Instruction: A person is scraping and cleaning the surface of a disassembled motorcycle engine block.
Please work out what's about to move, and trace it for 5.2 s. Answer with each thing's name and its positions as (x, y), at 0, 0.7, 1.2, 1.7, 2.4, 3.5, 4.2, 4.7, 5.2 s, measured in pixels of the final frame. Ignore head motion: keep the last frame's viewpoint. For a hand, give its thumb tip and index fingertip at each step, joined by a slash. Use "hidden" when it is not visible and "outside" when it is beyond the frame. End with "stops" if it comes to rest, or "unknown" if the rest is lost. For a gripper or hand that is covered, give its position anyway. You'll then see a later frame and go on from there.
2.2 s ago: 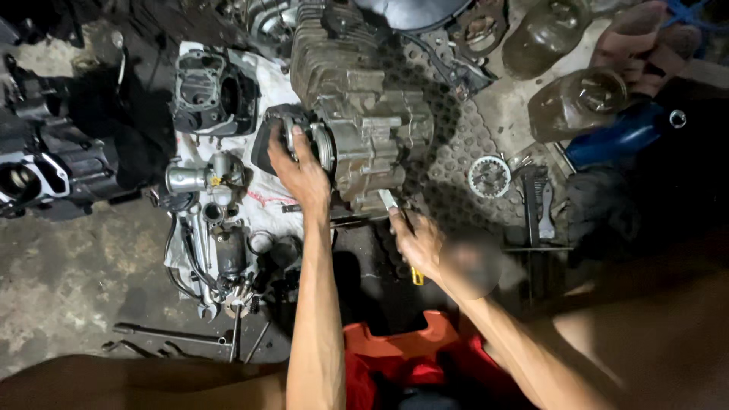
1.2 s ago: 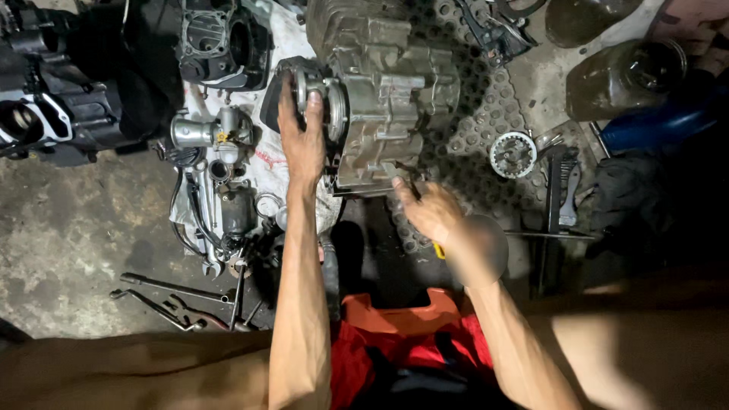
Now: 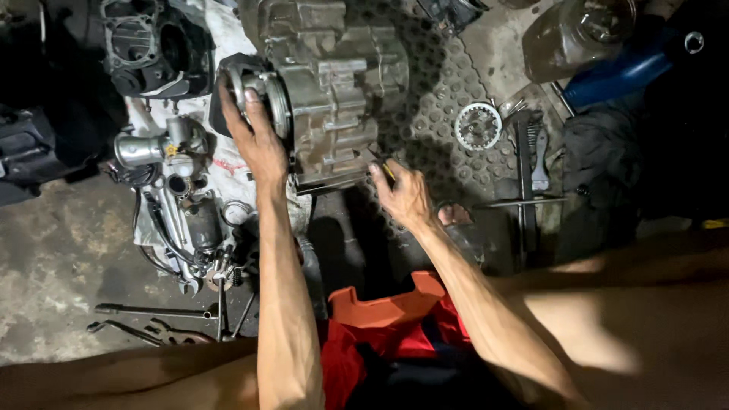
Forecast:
yellow utility knife: (395, 182) (394, 180) (390, 188) (392, 182) (392, 185) (395, 178) (388, 201) (387, 192) (393, 194)
right hand: (373, 168)/(388, 181) (374, 166)/(383, 175) (374, 168)/(380, 190) (373, 168)/(383, 182) (371, 166)/(381, 176) (375, 166)/(384, 173) (371, 172)/(373, 193) (376, 172)/(380, 191) (375, 176)/(383, 182)

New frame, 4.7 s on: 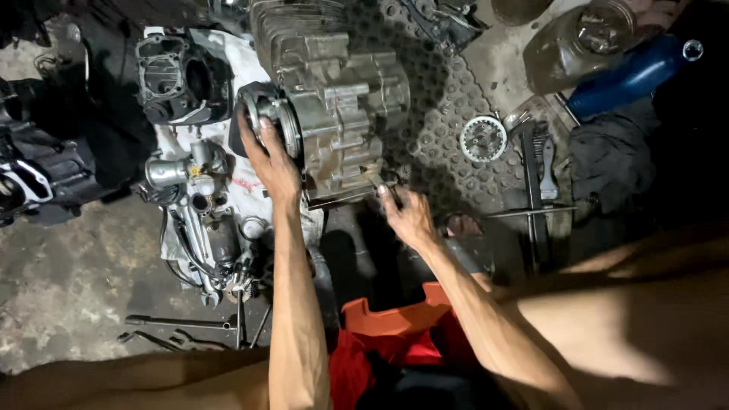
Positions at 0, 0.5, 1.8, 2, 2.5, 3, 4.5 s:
yellow utility knife: (394, 203) (401, 205) (400, 203) (402, 204) (405, 193) (405, 194) (384, 214)
right hand: (383, 184)/(388, 202) (382, 188)/(391, 194) (388, 185)/(392, 204) (387, 176)/(389, 196) (387, 170)/(395, 191) (389, 171)/(398, 189) (377, 187)/(377, 193)

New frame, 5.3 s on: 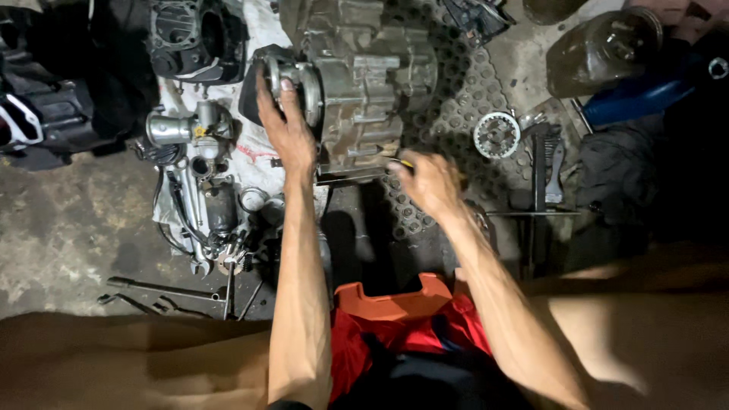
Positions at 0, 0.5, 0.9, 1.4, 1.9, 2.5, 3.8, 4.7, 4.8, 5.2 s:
yellow utility knife: (415, 170) (418, 174) (406, 187) (410, 174) (406, 175) (390, 190) (388, 190) (385, 202) (387, 200) (391, 198)
right hand: (388, 163)/(399, 154) (396, 166)/(407, 179) (390, 169)/(395, 169) (385, 166)/(396, 166) (382, 167)/(395, 171) (371, 174)/(381, 188) (369, 171)/(383, 178) (367, 175)/(378, 187) (367, 167)/(382, 179) (376, 171)/(387, 180)

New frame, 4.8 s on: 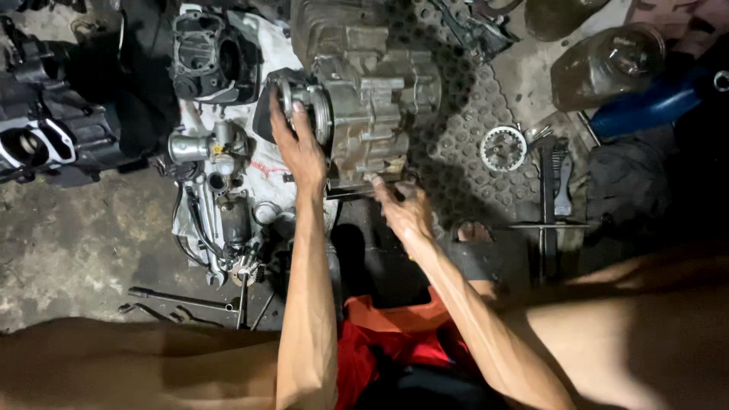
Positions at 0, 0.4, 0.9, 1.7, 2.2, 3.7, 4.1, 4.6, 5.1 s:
yellow utility knife: (394, 212) (398, 210) (406, 202) (415, 207) (420, 204) (405, 208) (390, 210) stops
right hand: (375, 181)/(390, 192) (384, 184)/(395, 192) (388, 179)/(402, 191) (397, 184)/(408, 192) (408, 177)/(417, 189) (382, 170)/(384, 190) (381, 170)/(377, 190) stops

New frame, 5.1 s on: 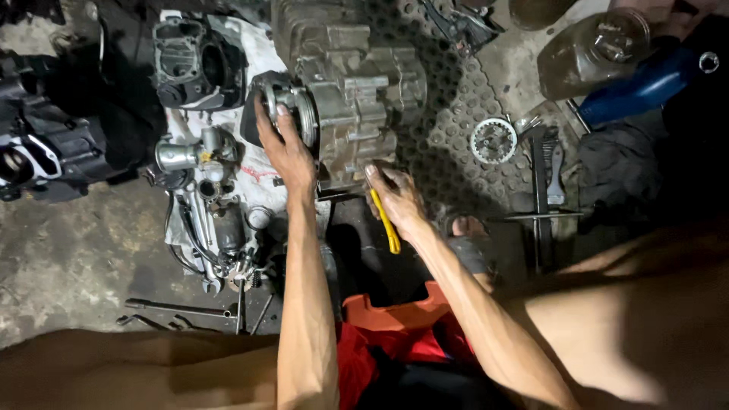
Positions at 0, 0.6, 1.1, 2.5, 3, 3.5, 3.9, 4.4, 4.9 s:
yellow utility knife: (382, 212) (397, 212) (397, 208) (399, 200) (399, 199) (405, 203) (400, 198) (403, 200) (406, 195)
right hand: (367, 169)/(364, 191) (372, 167)/(375, 192) (372, 169)/(376, 192) (386, 161)/(388, 181) (380, 166)/(385, 171) (377, 165)/(383, 172) (379, 165)/(384, 167) (386, 163)/(392, 165) (387, 164)/(391, 167)

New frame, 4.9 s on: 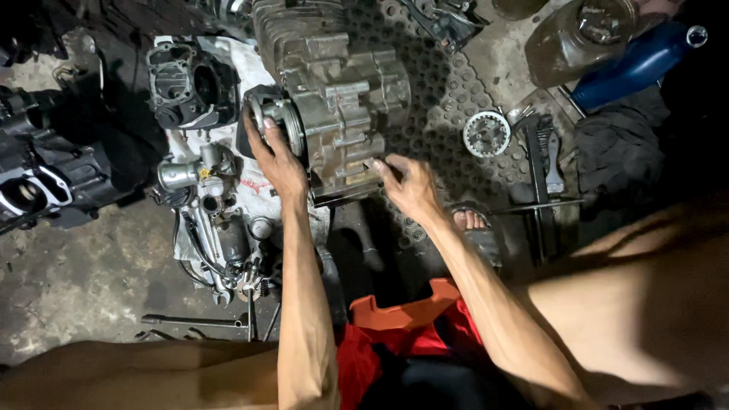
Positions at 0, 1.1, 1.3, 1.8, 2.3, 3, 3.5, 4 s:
yellow utility knife: (399, 194) (400, 211) (399, 202) (396, 207) (396, 212) (401, 196) (391, 209) (397, 204)
right hand: (377, 165)/(383, 168) (369, 172)/(373, 196) (373, 169)/(384, 173) (375, 173)/(375, 192) (374, 174)/(374, 194) (371, 166)/(382, 167) (372, 169)/(373, 186) (373, 170)/(378, 178)

